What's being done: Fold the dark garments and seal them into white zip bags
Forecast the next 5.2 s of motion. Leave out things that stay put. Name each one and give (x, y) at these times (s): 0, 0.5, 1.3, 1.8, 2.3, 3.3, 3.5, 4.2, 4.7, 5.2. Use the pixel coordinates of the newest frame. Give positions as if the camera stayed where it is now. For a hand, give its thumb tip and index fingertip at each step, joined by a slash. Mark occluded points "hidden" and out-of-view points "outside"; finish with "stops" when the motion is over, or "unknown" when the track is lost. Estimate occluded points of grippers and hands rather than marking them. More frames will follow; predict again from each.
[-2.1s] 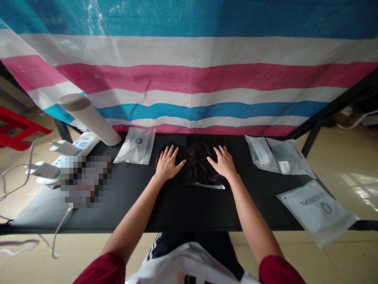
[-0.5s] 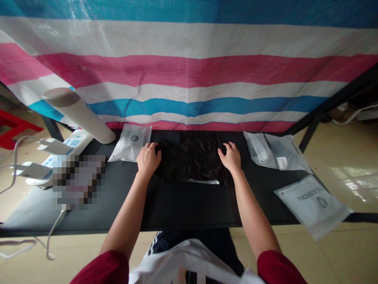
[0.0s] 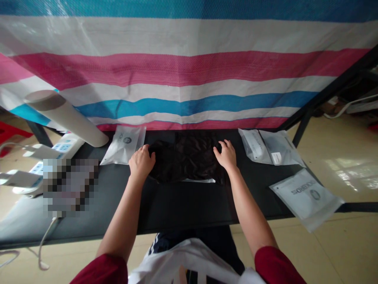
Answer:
dark garment: (187, 159) (184, 159) (196, 158) (196, 160) (197, 158) (196, 156) (196, 156) (196, 160) (192, 155) (182, 153)
left hand: (155, 153)/(149, 146) (158, 150)/(156, 157) (181, 181)/(186, 169) (173, 176)/(179, 173) (170, 188)/(180, 172) (177, 157)/(173, 154) unknown
right hand: (215, 148)/(218, 142) (215, 148)/(218, 142) (215, 159)/(213, 159) (224, 179)/(219, 175) (225, 164)/(222, 163) (213, 154)/(214, 148) unknown

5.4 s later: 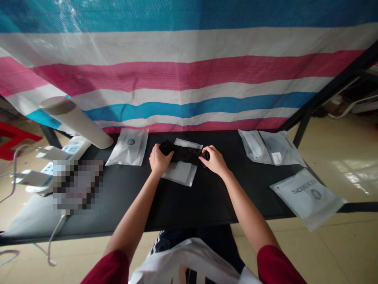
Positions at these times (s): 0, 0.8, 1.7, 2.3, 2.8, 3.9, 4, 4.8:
dark garment: (184, 154) (190, 154) (202, 155) (207, 152) (208, 152) (199, 162) (198, 163) hidden
white zip bag with logo: (182, 165) (182, 165) (182, 165) (178, 154) (175, 156) (176, 151) (176, 150) (188, 155)
left hand: (172, 151)/(163, 147) (179, 153)/(178, 146) (202, 166)/(199, 159) (195, 164)/(189, 160) (191, 166)/(187, 162) (185, 155)/(186, 157) (186, 155)/(187, 157) (203, 170)/(202, 173)
right hand: (201, 157)/(202, 154) (200, 158)/(202, 154) (201, 155)/(206, 147) (208, 149)/(207, 147) (212, 148)/(209, 147) unknown

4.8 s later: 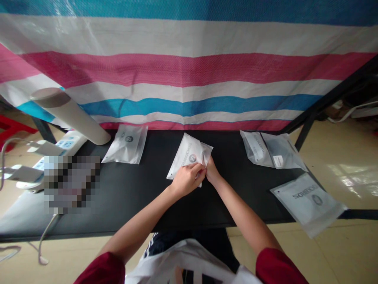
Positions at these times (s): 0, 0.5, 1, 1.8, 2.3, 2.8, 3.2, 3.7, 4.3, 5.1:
white zip bag with logo: (190, 158) (193, 154) (193, 147) (193, 148) (192, 177) (186, 177) (163, 153) (151, 144) stops
white zip bag with logo: (308, 204) (308, 204) (308, 204) (308, 204) (308, 204) (308, 204) (308, 204) (302, 199) (242, 185) (188, 177)
left hand: (203, 171)/(202, 174) (202, 183)/(202, 159) (199, 172)/(200, 166) (195, 165)/(197, 166) (203, 202)/(207, 204) (197, 218)/(199, 208) (184, 188)/(177, 169) (176, 171)/(167, 157) (175, 169)/(166, 157) (194, 147)/(194, 150)
right hand: (197, 154)/(195, 152) (205, 152)/(204, 155) (199, 159)/(199, 155) (197, 160)/(204, 153) (207, 156)/(211, 150) (206, 155)/(211, 149) (207, 160)/(209, 154) (315, 193)/(332, 188) (240, 184)/(250, 169) (199, 149)/(198, 149)

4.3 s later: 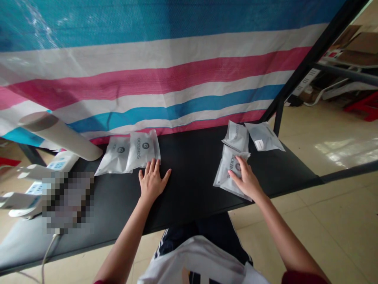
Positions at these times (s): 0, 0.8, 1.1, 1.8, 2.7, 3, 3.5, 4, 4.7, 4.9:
white zip bag with logo: (233, 172) (183, 174) (182, 176) (180, 171) (186, 164) (186, 163) (186, 164) (186, 163) (187, 168) (187, 168)
dark garment: hidden hidden hidden hidden (201, 156) (201, 156) (209, 147) (196, 152) (184, 152) (185, 153)
left hand: (169, 170)/(159, 160) (184, 146)/(184, 150) (186, 148)/(187, 151) (185, 145)/(185, 143) (187, 161)/(180, 149) (188, 162)/(183, 149) (189, 163)/(185, 149) (176, 155)/(171, 143) (167, 160)/(169, 150) (169, 160)/(171, 149)
right hand: (229, 172)/(236, 156) (188, 147)/(188, 147) (189, 149)/(189, 154) (200, 173)/(198, 167) (198, 157)/(196, 154) (196, 152)/(195, 154) (209, 145)/(210, 142) (200, 145)/(200, 148) (204, 141)/(203, 146) (203, 142)/(204, 148)

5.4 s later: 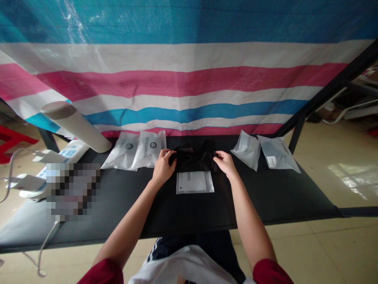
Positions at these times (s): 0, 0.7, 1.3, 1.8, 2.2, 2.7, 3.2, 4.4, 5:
dark garment: (194, 157) (196, 156) (196, 157) (195, 165) (196, 165) (182, 166) (187, 163) (186, 166) (185, 167)
left hand: (176, 159)/(178, 153) (177, 158)/(178, 157) (178, 169)/(178, 172) (183, 164)/(180, 172) (198, 176)/(195, 164) (140, 179)/(132, 175) (191, 179)/(181, 154) (187, 175)/(179, 159) (187, 175)/(179, 160)
right hand: (214, 158)/(213, 154) (222, 154)/(218, 147) (222, 159)/(221, 159) (219, 153)/(225, 165) (210, 155)/(207, 156) (208, 156)/(209, 153) (194, 174)/(205, 152) (211, 156)/(211, 154) (212, 158)/(212, 156)

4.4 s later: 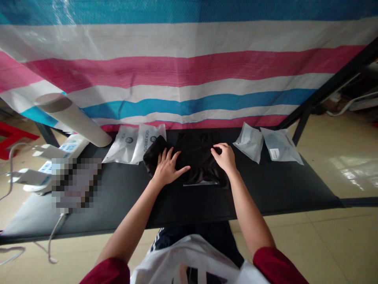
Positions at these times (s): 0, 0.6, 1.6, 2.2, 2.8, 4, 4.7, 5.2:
dark garment: (187, 159) (187, 160) (190, 160) (190, 160) (200, 160) (198, 161) (196, 155) (195, 155)
left hand: (189, 168)/(181, 152) (189, 168)/(180, 153) (154, 148)/(147, 142) (160, 156)/(159, 158) (173, 175)/(185, 171) (173, 180)/(180, 172) (177, 160)/(175, 156) (179, 157)/(173, 149)
right hand: (212, 149)/(213, 147) (213, 150)/(213, 149) (215, 150)/(215, 146) (214, 151)/(215, 147) (217, 151)/(217, 147) (228, 181)/(224, 181) (217, 155)/(219, 152) (213, 156)/(213, 147)

